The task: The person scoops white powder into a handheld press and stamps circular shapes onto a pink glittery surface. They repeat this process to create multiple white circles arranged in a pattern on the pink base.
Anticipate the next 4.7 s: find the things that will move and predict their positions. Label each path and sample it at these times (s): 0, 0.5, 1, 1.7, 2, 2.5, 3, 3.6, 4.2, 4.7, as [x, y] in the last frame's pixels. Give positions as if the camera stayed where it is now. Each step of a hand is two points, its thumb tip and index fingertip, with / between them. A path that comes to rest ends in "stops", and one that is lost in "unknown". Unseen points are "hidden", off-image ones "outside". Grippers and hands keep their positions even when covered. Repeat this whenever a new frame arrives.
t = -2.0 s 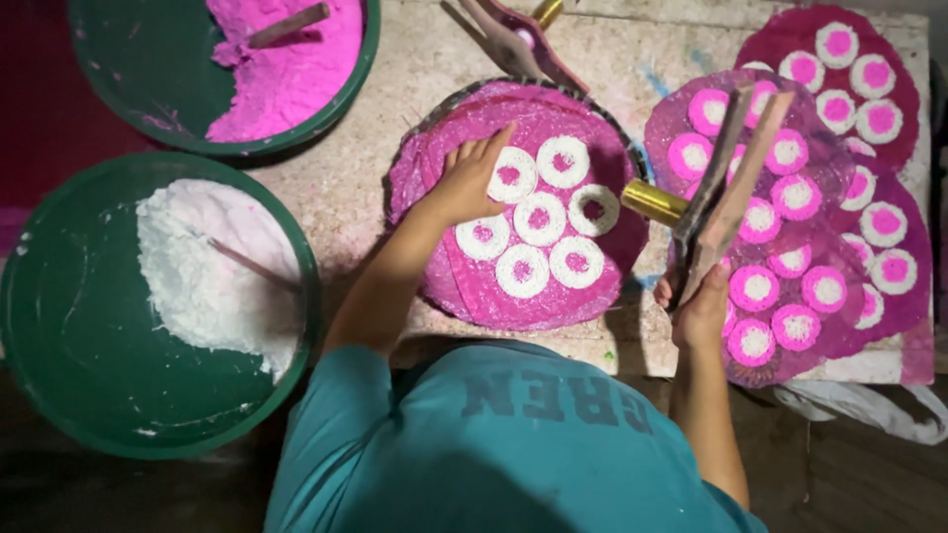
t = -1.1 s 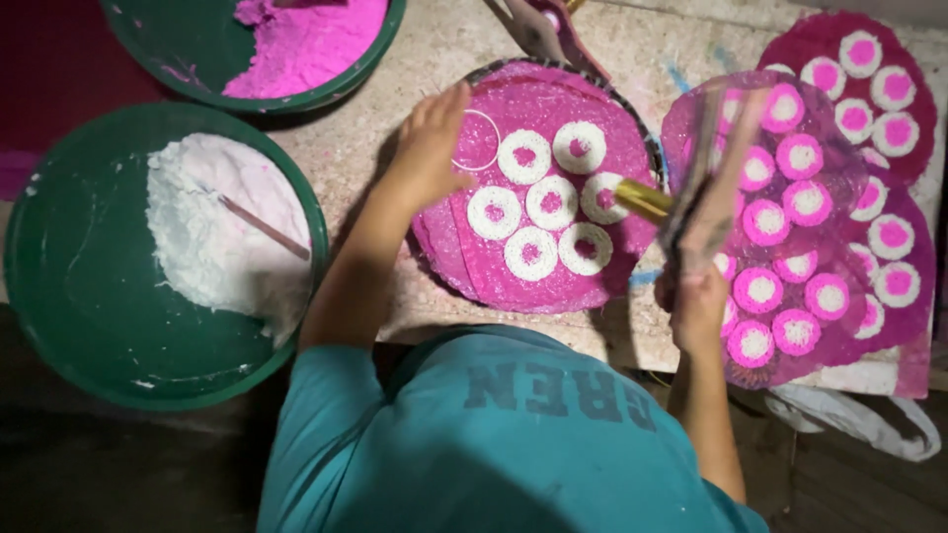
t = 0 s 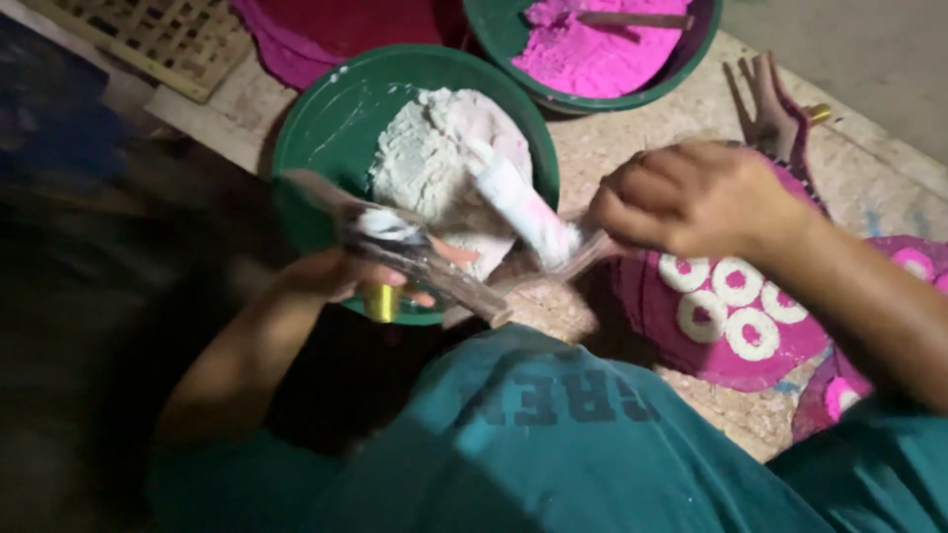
wooden press with dark handle and brass nozzle (white dough): [403, 249] [341, 183] [313, 187] [401, 206] [445, 201] [429, 202] [409, 171] [370, 144] [356, 115] [381, 156]
wooden stick for white dough: hidden [457, 131] [482, 147] [548, 181] [547, 193] [581, 140] [528, 149] [446, 184] [450, 168] [483, 202]
left hand: [482, 285]/[504, 271] [375, 201]/[378, 193] [348, 195]/[348, 181] [411, 174]/[402, 136] [482, 226]/[471, 174] [464, 207]/[454, 157] [424, 183]/[403, 115] [405, 137]/[368, 93] [392, 126]/[339, 62] [408, 185]/[420, 175]
right hand: [614, 224]/[612, 201] [479, 160]/[486, 142] [500, 175]/[479, 142] [574, 192]/[551, 182] [515, 216]/[511, 198] [548, 182]/[539, 174] [507, 183]/[506, 170] [467, 206]/[449, 164] [478, 192]/[467, 162] [513, 174]/[532, 93]

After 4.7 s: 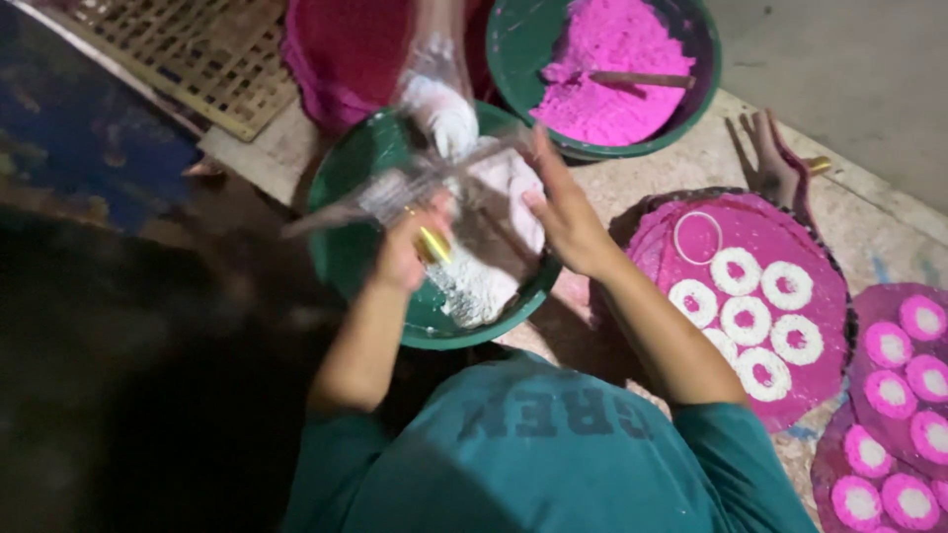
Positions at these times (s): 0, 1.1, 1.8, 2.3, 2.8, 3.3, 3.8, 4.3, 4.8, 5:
wooden press with dark handle and brass nozzle (white dough): [407, 190] [839, 355] [851, 320] [871, 282] [844, 271] [832, 254] [855, 288] outside [945, 189] [938, 186]
thin plastic ring mold: [698, 237] [698, 237] [698, 237] [698, 237] [698, 237] [698, 237] [675, 274] [686, 255] [574, 310] [565, 308]
left hand: [432, 216]/[444, 207] [683, 292]/[702, 256] [635, 269]/[609, 231] [644, 164]/[699, 175] [637, 173]/[668, 182] [631, 139]/[660, 160] [671, 264]/[673, 204] [661, 294]/[659, 226] [568, 333]/[551, 277] [563, 332]/[538, 276]
right hand: [533, 209]/[553, 135] [776, 439]/[752, 392] [829, 397]/[756, 381] [802, 296]/[753, 340] [772, 292]/[755, 333] [744, 277]/[732, 306] [874, 336]/[819, 363] outside/[913, 330] [917, 214]/[885, 222] [860, 224]/[898, 227]

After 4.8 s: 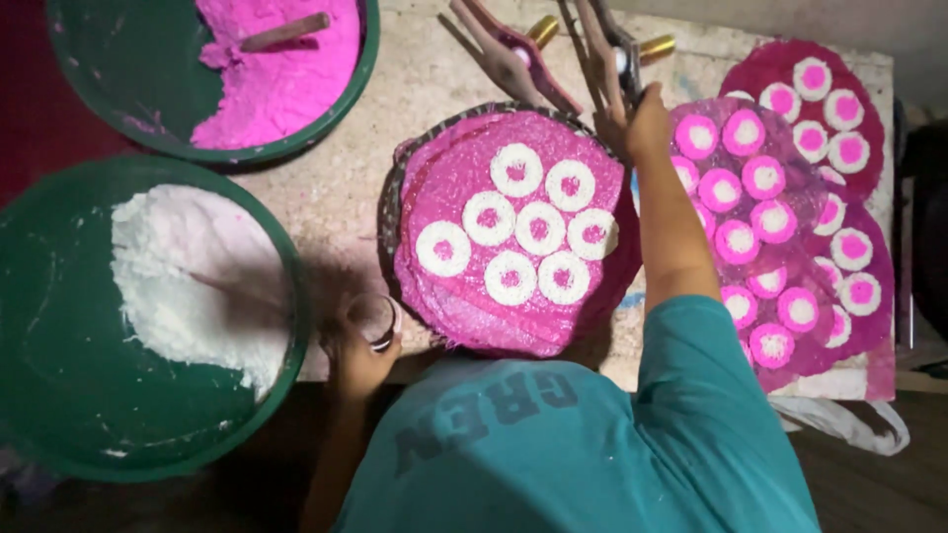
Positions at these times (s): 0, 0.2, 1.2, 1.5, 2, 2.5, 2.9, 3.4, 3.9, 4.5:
wooden press with dark handle and brass nozzle (white dough): [615, 62] [602, 64] [558, 117] stops
pink-stained wooden press with brass nozzle: [514, 56] [514, 56] [488, 88] [446, 199] [436, 206] [493, 180] [507, 182] [547, 205] [554, 203] [565, 172]
left hand: [398, 336]/[348, 294] [401, 334]/[344, 296] [355, 176]/[367, 119] [308, 123]/[371, 122] [320, 142]/[364, 158] [372, 105]/[422, 120] [403, 107]/[442, 125] [448, 130]/[482, 147] [461, 126]/[494, 147] [483, 88]/[513, 114]
right hand: [645, 80]/[631, 96] [608, 109]/[639, 97] [530, 136]/[524, 133] [512, 197]/[517, 244] [494, 209]/[510, 237] [555, 190]/[568, 224] [552, 193]/[565, 210] [598, 223]/[601, 255] [592, 223]/[598, 235] [601, 193]/[612, 197]

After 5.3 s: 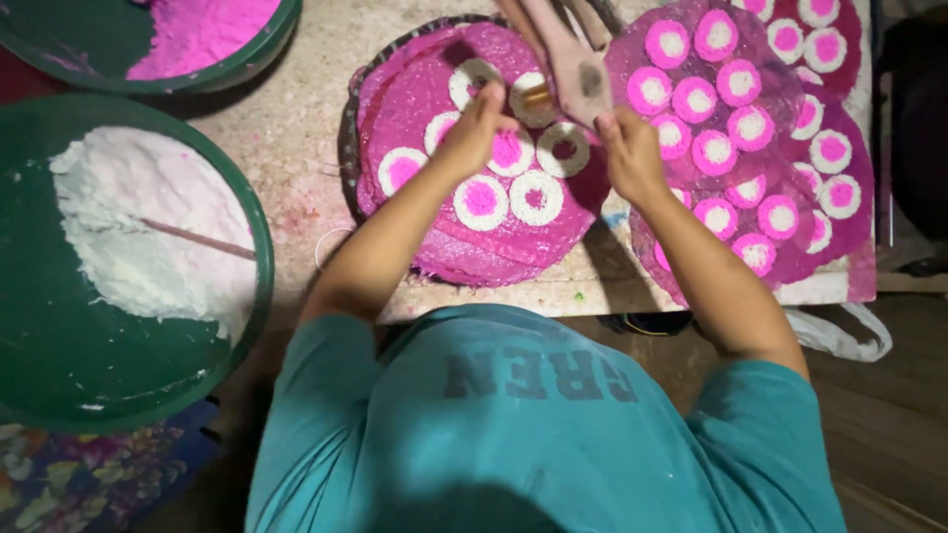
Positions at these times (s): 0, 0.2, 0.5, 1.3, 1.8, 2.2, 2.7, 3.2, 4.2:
pink-stained wooden press with brass nozzle: [578, 77] [606, 67] [466, 243] [141, 244] outside outside outside [87, 124] [38, 119]
wooden stick for pink dough: hidden hidden hidden [12, 24] [179, 32] outside outside [169, 62] [155, 105]
left hand: [499, 89]/[500, 87] [504, 126]/[504, 62] [531, 267]/[536, 264] [165, 236]/[208, 235] outside/[10, 52] [23, 42]/[38, 55] [6, 35]/[16, 44] [91, 89]/[45, 48] [93, 97]/[3, 52]
right hand: [604, 114]/[600, 134] [617, 113]/[609, 118] [535, 285]/[573, 216] [313, 102]/[306, 106] [215, 32]/[190, 8] outside outside [181, 59]/[172, 57] [270, 178]/[216, 129]

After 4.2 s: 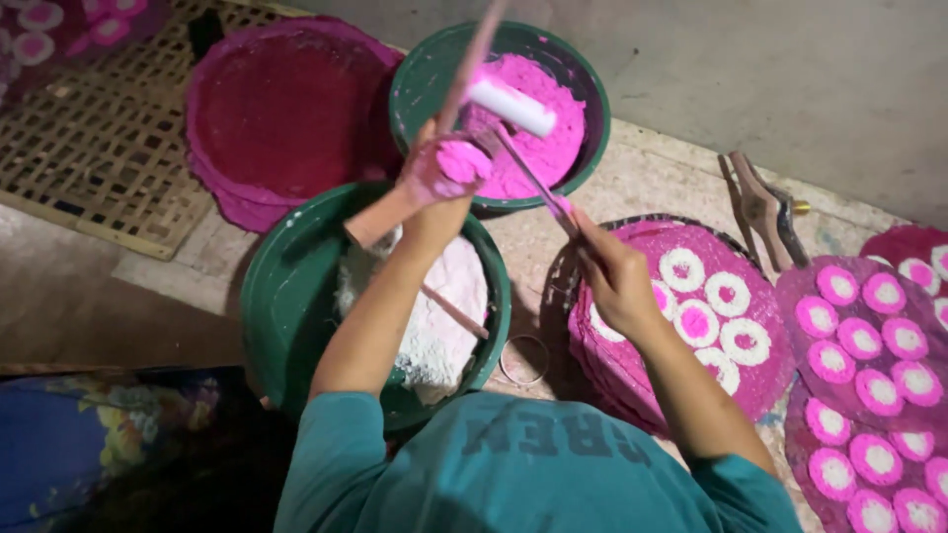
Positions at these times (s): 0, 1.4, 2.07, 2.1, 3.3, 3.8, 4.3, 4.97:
pink-stained wooden press with brass nozzle: [447, 167] [466, 211] [436, 152] [433, 148] [561, 265] [763, 318] [841, 326] [868, 327]
wooden stick for pink dough: [541, 185] [648, 218] [501, 210] [501, 212] [533, 114] stops
left hand: [484, 165]/[459, 128] [484, 215]/[487, 176] [457, 153]/[439, 114] [455, 152]/[439, 113] [574, 304]/[575, 274] [712, 354]/[732, 323] [757, 242]/[791, 251] [795, 233]/[830, 249]
right hand: [579, 254]/[569, 211] [595, 236]/[579, 215] [530, 227]/[515, 194] [532, 227]/[518, 195] [648, 300]/[664, 263] [845, 369]/[762, 360] [898, 352]/[863, 392] [915, 352]/[863, 380]

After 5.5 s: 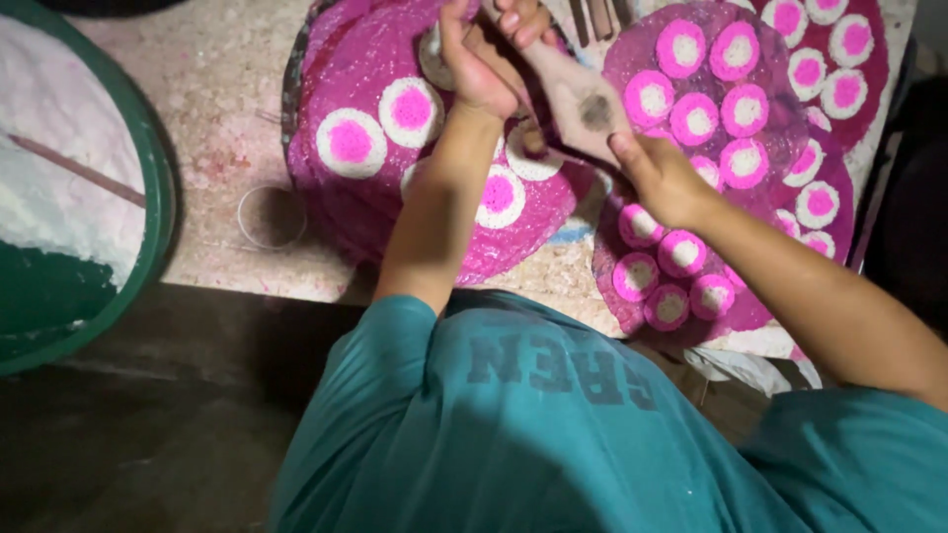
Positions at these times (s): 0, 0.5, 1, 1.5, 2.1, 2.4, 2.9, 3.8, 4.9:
pink-stained wooden press with brass nozzle: [575, 107] [569, 40] [533, 31] outside outside outside outside stops
round pink mesh sheet with eight white dough circles: [444, 144] [444, 144] [444, 144] [444, 144] [444, 144] [444, 144] [444, 144] [422, 112] [654, 199]
left hand: outside/[499, 19] outside outside outside unknown
right hand: [623, 137]/[622, 180] [622, 69]/[599, 129] [580, 47]/[591, 95] outside/[546, 49] outside/[486, 5] outside outside [546, 132]/[559, 134] [740, 250]/[744, 245]

